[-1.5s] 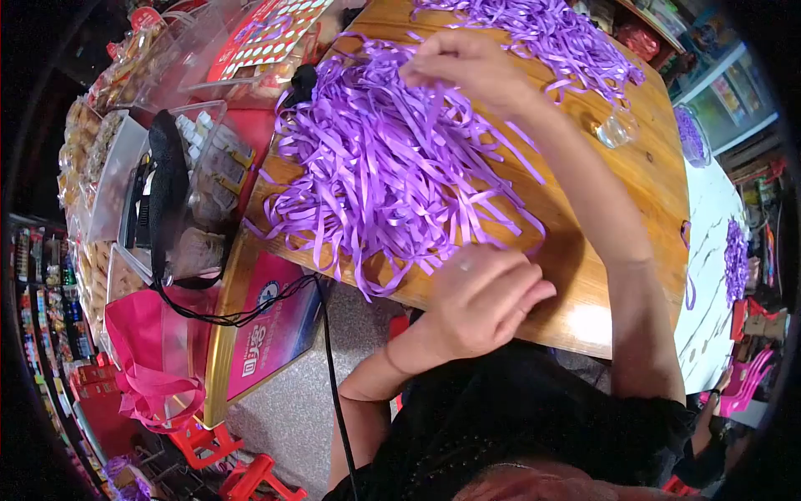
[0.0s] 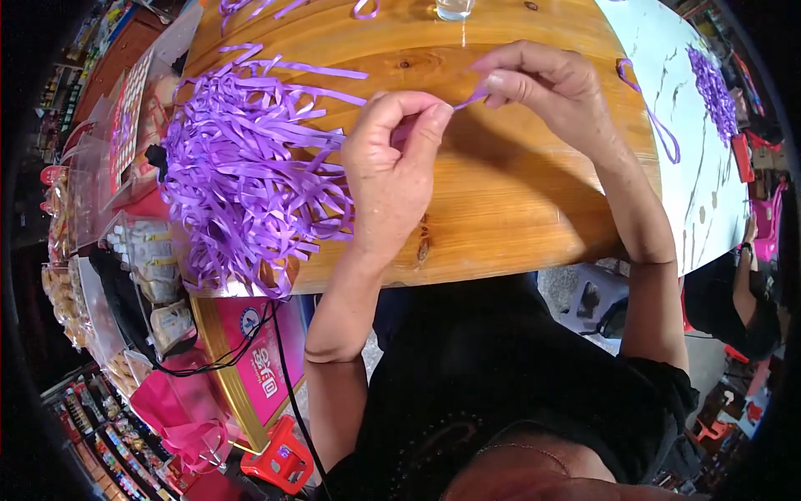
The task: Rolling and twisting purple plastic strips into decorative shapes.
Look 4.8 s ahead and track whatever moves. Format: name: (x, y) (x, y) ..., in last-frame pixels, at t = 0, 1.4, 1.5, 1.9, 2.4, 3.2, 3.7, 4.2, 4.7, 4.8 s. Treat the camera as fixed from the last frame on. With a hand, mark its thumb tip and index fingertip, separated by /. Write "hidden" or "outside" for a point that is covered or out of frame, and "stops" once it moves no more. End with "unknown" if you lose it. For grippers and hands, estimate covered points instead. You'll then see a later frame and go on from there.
purple ribbon strip: (463, 104) (507, 126) (500, 126) (511, 112) (500, 112) (484, 126) (490, 116) (485, 108) stops
left hand: (443, 110)/(437, 109) (532, 135)/(525, 131) (517, 131)/(514, 124) (511, 120)/(502, 109) (514, 128)/(505, 118) (496, 128)/(495, 124) (491, 126)/(486, 119) (482, 119)/(478, 109) (479, 122)/(476, 110) (476, 122)/(474, 110)
right hand: (493, 86)/(477, 72) (557, 135)/(552, 120) (555, 142)/(552, 129) (542, 130)/(515, 110) (520, 124)/(514, 106) (524, 140)/(506, 109) (518, 114)/(518, 87) (515, 120)/(518, 109) (507, 117)/(494, 122) (500, 122)/(489, 120)

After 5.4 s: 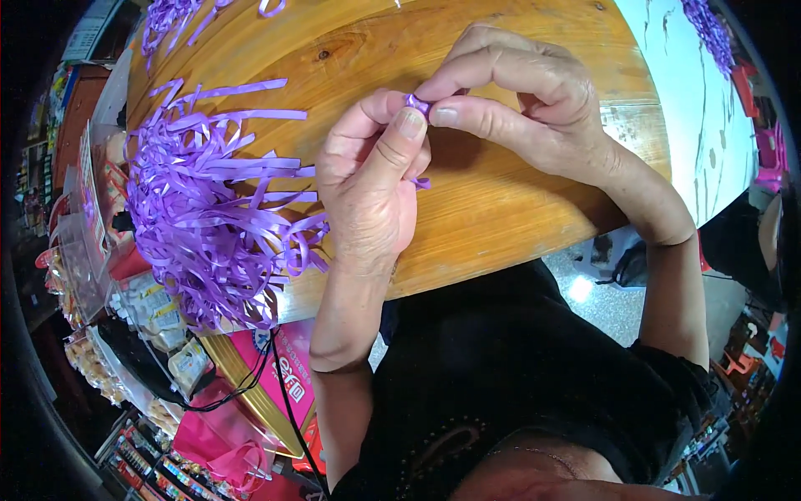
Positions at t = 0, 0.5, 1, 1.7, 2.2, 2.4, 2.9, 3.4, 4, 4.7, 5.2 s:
purple ribbon strip: (417, 105) (432, 101) (435, 98) (437, 110) (426, 102) (423, 104) (437, 106) (385, 75) (483, 132) (429, 98) (398, 118)
left hand: (409, 120)/(407, 104) (425, 120)/(421, 108) (432, 118)/(422, 98) (429, 117)/(432, 112) (402, 115)/(392, 106) (406, 116)/(397, 107) (416, 112)/(411, 112) (324, 120)/(347, 103) (139, 216)/(142, 183) (351, 148)/(341, 137) (360, 106)/(343, 76)
right hand: (447, 117)/(431, 99) (458, 114)/(466, 107) (457, 89)/(449, 88) (487, 134)/(483, 128) (482, 85)/(470, 48) (477, 105)/(458, 63) (465, 91)/(462, 76) (405, 191)/(331, 139) (562, 107)/(536, 105) (543, 84)/(515, 67) (432, 106)/(407, 96)

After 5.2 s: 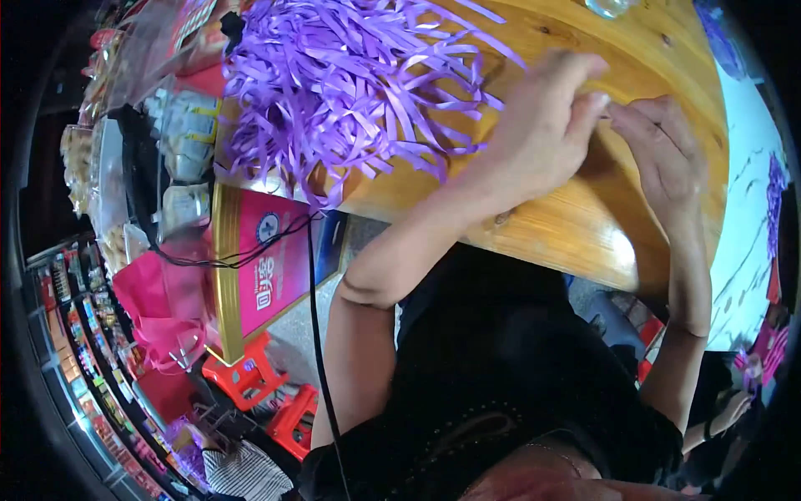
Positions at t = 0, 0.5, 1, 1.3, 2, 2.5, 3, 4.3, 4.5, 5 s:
purple ribbon strip: (605, 115) (576, 106) (587, 106) (583, 108) (579, 115) (586, 115) (588, 117) (626, 121) (624, 113) (617, 109)
left hand: (590, 87)/(587, 60) (566, 86)/(566, 80) (550, 91)/(552, 82) (551, 92)/(552, 85) (553, 104)/(555, 103) (560, 106)/(560, 104) (563, 113)/(567, 109) (610, 116)/(610, 107) (600, 103)/(599, 93) (613, 127)/(615, 107)
right hand: (627, 125)/(621, 107) (616, 132)/(615, 111) (625, 139)/(622, 135) (618, 139)/(616, 133) (598, 147)/(597, 126) (612, 138)/(612, 135) (617, 147)/(618, 131) (641, 150)/(630, 122) (646, 145)/(635, 113) (624, 138)/(623, 117)

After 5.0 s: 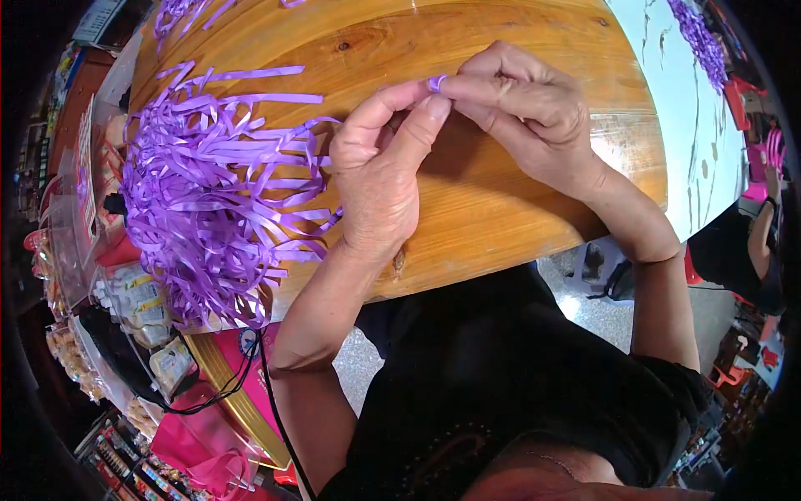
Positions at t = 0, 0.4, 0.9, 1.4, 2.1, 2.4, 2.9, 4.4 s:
purple ribbon strip: (436, 85) (446, 95) (442, 113) (432, 104) (432, 94) (450, 105) (430, 95) (448, 93)
left hand: (441, 109)/(433, 84) (445, 109)/(438, 95) (443, 115)/(443, 105) (437, 114)/(434, 106) (432, 105)/(429, 97) (446, 120)/(439, 104) (423, 108)/(423, 90) (441, 116)/(435, 92)
right hand: (466, 107)/(444, 90) (464, 108)/(450, 78) (482, 123)/(466, 97) (457, 86)/(450, 74) (458, 95)/(454, 92) (460, 94)/(450, 94) (447, 91)/(432, 85) (474, 102)/(473, 93)

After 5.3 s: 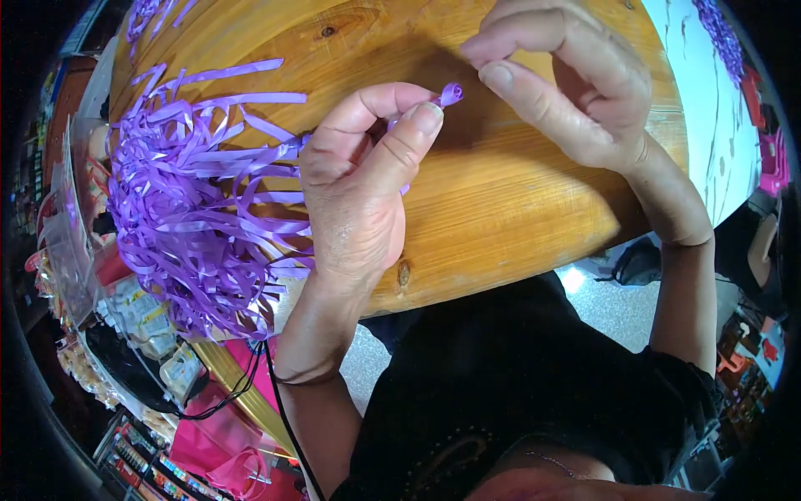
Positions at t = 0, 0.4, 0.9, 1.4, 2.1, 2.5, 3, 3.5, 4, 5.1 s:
purple ribbon strip: (446, 98) (439, 100) (444, 104) (416, 123) (441, 98) (433, 95) (442, 61) (359, 198) (380, 159) (384, 125)
left hand: (434, 117)/(428, 96) (428, 117)/(420, 100) (433, 121)/(424, 99) (445, 119)/(437, 107) (428, 116)/(423, 106) (411, 110)/(402, 97) (379, 131)/(369, 120) (359, 223)/(357, 192) (286, 242)/(283, 231) (155, 313)/(166, 303)
right hand: (513, 90)/(535, 83) (500, 90)/(471, 59) (479, 63)/(438, 30) (503, 106)/(479, 95) (483, 105)/(445, 36) (497, 89)/(488, 73) outside (419, 227)/(349, 179) (535, 93)/(513, 63) (669, 50)/(660, 33)

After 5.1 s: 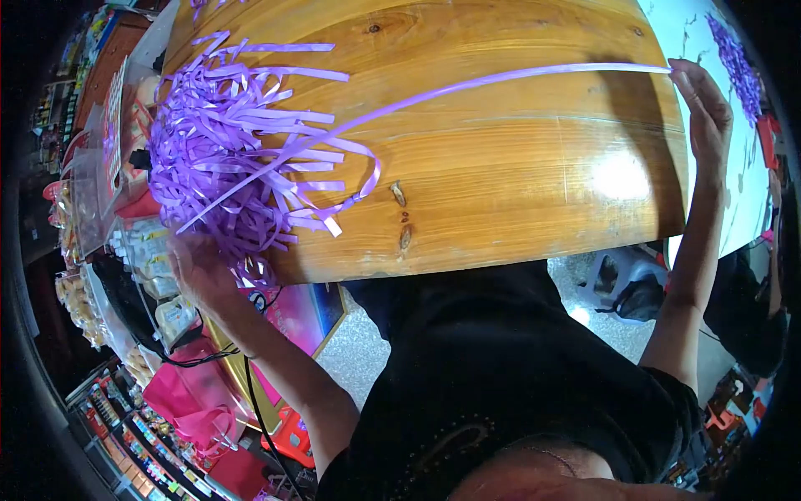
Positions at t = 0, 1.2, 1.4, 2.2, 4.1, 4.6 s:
purple ribbon strip: (413, 100) (426, 142) (433, 148) (433, 135) (435, 121) (438, 128)
left hand: (169, 241)/(182, 236) (374, 164)/(382, 141) (417, 176)/(403, 145) (452, 180)/(441, 165) (461, 174)/(449, 166) (442, 162)/(435, 149)
right hand: (678, 78)/(671, 62) (483, 149)/(453, 105) (479, 157)/(457, 123) (470, 190)/(453, 153) (479, 171)/(464, 138) (484, 156)/(458, 126)

